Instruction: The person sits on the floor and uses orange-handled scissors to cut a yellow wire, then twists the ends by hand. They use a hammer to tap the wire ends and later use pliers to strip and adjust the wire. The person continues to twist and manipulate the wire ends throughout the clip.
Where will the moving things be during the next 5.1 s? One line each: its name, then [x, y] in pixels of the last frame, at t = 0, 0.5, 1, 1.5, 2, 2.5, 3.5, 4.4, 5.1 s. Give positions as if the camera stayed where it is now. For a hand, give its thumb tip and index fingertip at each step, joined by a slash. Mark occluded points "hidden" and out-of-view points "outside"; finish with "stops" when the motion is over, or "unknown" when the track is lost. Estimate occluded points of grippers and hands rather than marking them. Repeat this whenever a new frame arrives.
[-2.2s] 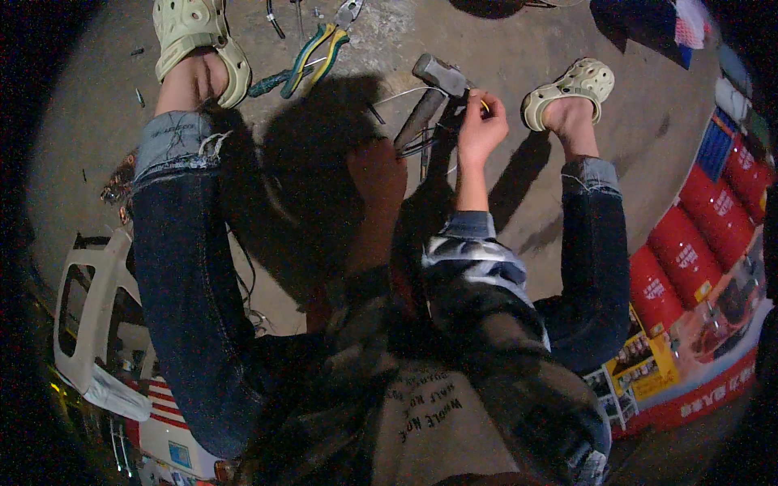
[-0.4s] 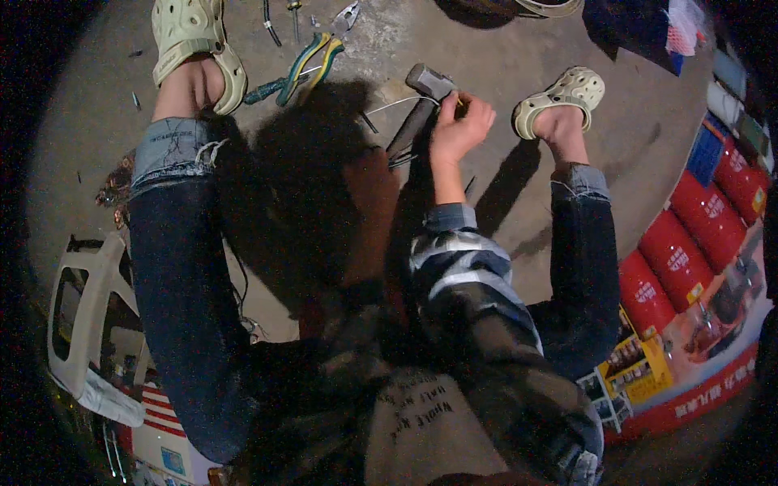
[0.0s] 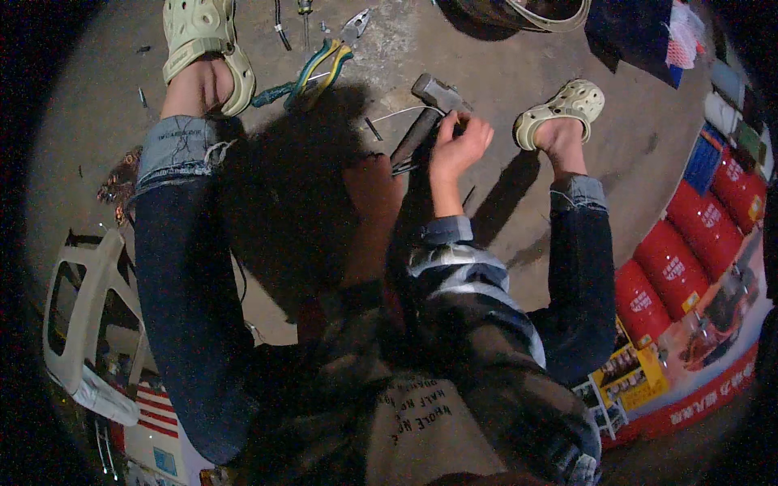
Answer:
black cable with exposed yellow wire: [401, 169] [403, 167] [406, 161] [477, 171] outside [596, 481] [597, 474] [598, 472] [601, 467]
left hand: [396, 174]/[384, 165] [395, 173]/[383, 165] [397, 173]/[383, 163] [438, 191]/[426, 165] outside outside/[600, 482] outside/[596, 474] outside/[597, 476] [585, 485]/[594, 468]
right hand: [453, 115]/[460, 117] [454, 113]/[462, 117] [459, 100]/[467, 106] [577, 175]/[564, 173] outside [604, 474]/[588, 470] [598, 474]/[595, 460] [608, 472]/[593, 455] [609, 465]/[591, 457]

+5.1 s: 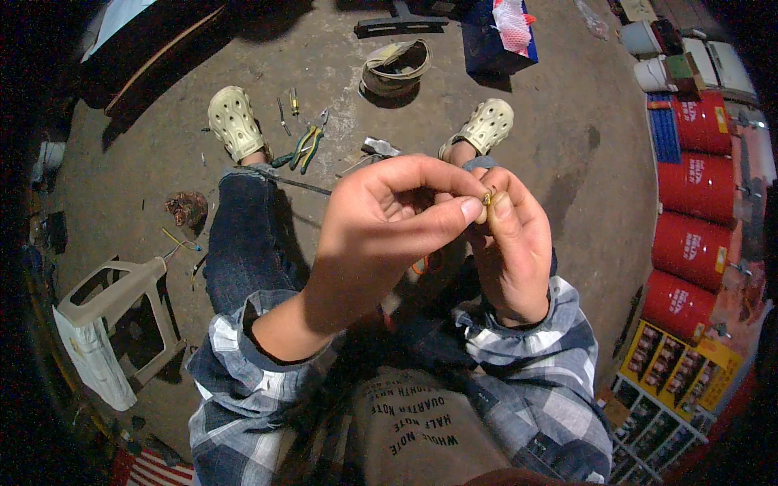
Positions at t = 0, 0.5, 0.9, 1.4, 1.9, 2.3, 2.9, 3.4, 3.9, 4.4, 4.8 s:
black cable with exposed yellow wire: [486, 199] [487, 200] [484, 202] [481, 205] [484, 206] [486, 207] [484, 207] [486, 208] [403, 210] [396, 192] [392, 192]
left hand: [467, 208]/[472, 198] [468, 208]/[473, 198] [469, 207]/[474, 200] [460, 206]/[468, 201] [464, 211]/[468, 203] [466, 210]/[470, 202] [468, 217]/[470, 204] [472, 223]/[474, 204] [459, 217]/[459, 201] [454, 198]/[455, 182] [447, 188]/[451, 173]
right hand: [494, 193]/[479, 211] [496, 194]/[479, 212] [493, 203]/[483, 214] [484, 207]/[486, 216] [489, 207]/[486, 218] [496, 205]/[482, 222] [486, 209]/[475, 224] [496, 186]/[460, 208] [492, 190]/[466, 219] [475, 182]/[465, 197] [473, 162]/[462, 168]

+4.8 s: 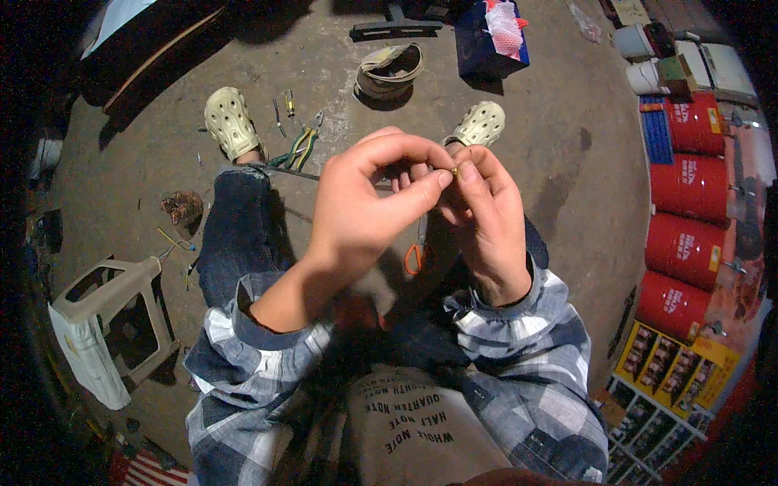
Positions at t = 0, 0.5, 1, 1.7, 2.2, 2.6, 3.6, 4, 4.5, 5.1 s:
black cable with exposed yellow wire: [384, 186] [405, 189] [376, 175] [373, 198] [373, 197] [375, 202] [375, 200] [377, 202] [376, 203] [394, 135]
left hand: [437, 182]/[441, 168] [423, 151]/[425, 147] [374, 175]/[367, 170] [363, 202]/[363, 201] [363, 202]/[363, 202] [363, 205]/[363, 203] [365, 204]/[366, 203] [367, 207]/[366, 202] [368, 207]/[366, 204] [387, 141]/[380, 144]
right hand: [462, 157]/[451, 164] [443, 156]/[435, 153] [400, 147]/[400, 151] [389, 156]/[395, 157] [389, 151]/[395, 152] [389, 157]/[395, 159] [387, 151]/[393, 152] [386, 158]/[392, 159] [387, 154]/[393, 156] [427, 74]/[426, 79]

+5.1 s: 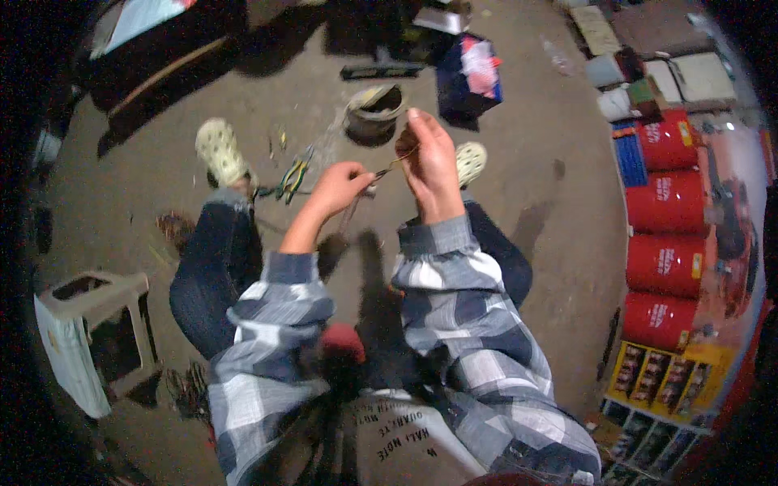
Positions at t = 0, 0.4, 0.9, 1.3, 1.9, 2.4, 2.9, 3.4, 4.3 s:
black cable with exposed yellow wire: [382, 173] [418, 186] [413, 231] [414, 237] [417, 233] [420, 238] [390, 220] [388, 223] [382, 231]
left hand: [373, 179]/[366, 182] [396, 187]/[387, 187] [409, 185]/[407, 174] [430, 198]/[433, 186] [431, 201]/[432, 186] [434, 203]/[439, 189] [438, 214]/[438, 200] [434, 209]/[435, 195] [433, 210]/[441, 194]
right hand: [415, 112]/[414, 117] [489, 117]/[477, 124] [464, 161]/[454, 179] [462, 183]/[444, 192] [446, 186]/[435, 200] [458, 183]/[433, 189] [461, 196]/[452, 203] [456, 202]/[456, 204] [465, 180]/[437, 198]

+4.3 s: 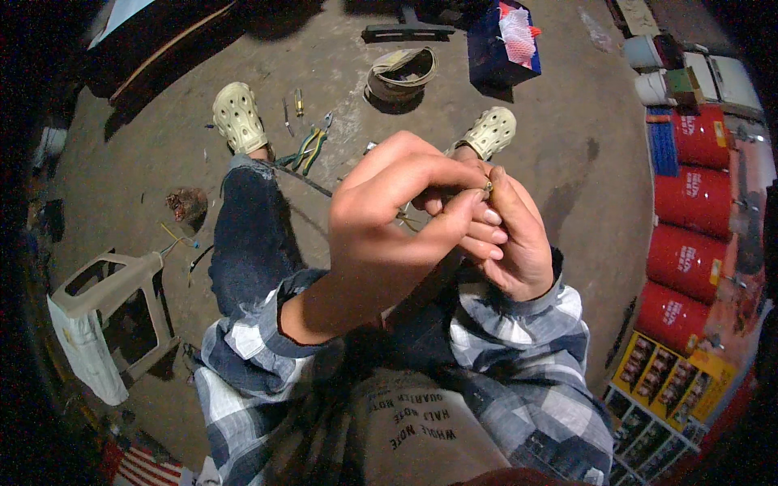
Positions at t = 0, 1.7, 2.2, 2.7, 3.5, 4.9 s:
black cable with exposed yellow wire: [404, 214] [493, 190] [496, 200] [504, 208] [496, 197] [400, 182]
left hand: [460, 194]/[469, 179] [467, 201]/[477, 185] [469, 207]/[478, 196] unknown
right hand: [496, 163]/[465, 181] [601, 140]/[591, 150] [607, 148]/[599, 159] [617, 153]/[603, 173] [611, 139]/[589, 161] [439, 111]/[421, 120]

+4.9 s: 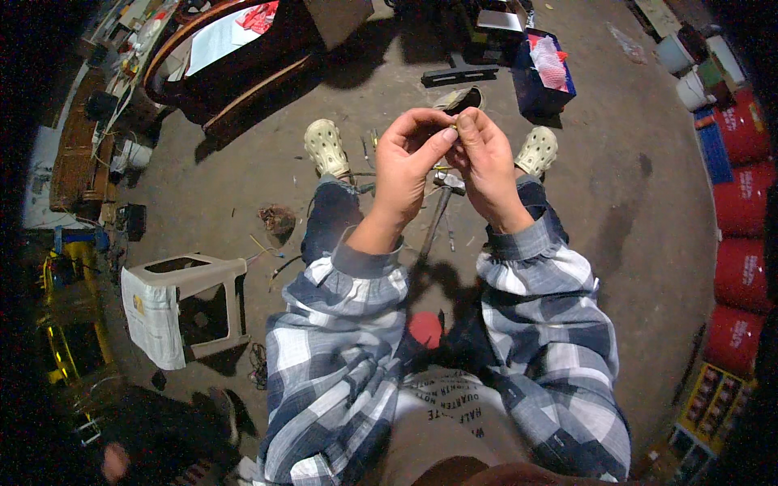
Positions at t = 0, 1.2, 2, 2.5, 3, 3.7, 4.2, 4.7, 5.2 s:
black cable with exposed yellow wire: [445, 168] [445, 153] [433, 117] [319, 164] [297, 336] [307, 356] [341, 373] [355, 356] [386, 320]
left hand: [449, 132]/[447, 121] [448, 156]/[441, 131] [426, 124]/[421, 122] [323, 163]/[332, 167] [285, 332]/[298, 336] [299, 354]/[317, 353] [316, 379]/[336, 360] [324, 348]/[347, 327] [388, 335]/[391, 326]
right hand: [463, 117]/[455, 126] [495, 106]/[489, 110] [437, 115]/[424, 134] [370, 185]/[369, 181] [375, 363]/[366, 356] [376, 377]/[377, 365] [361, 370]/[362, 368] [367, 355]/[363, 337] [391, 314]/[390, 307]

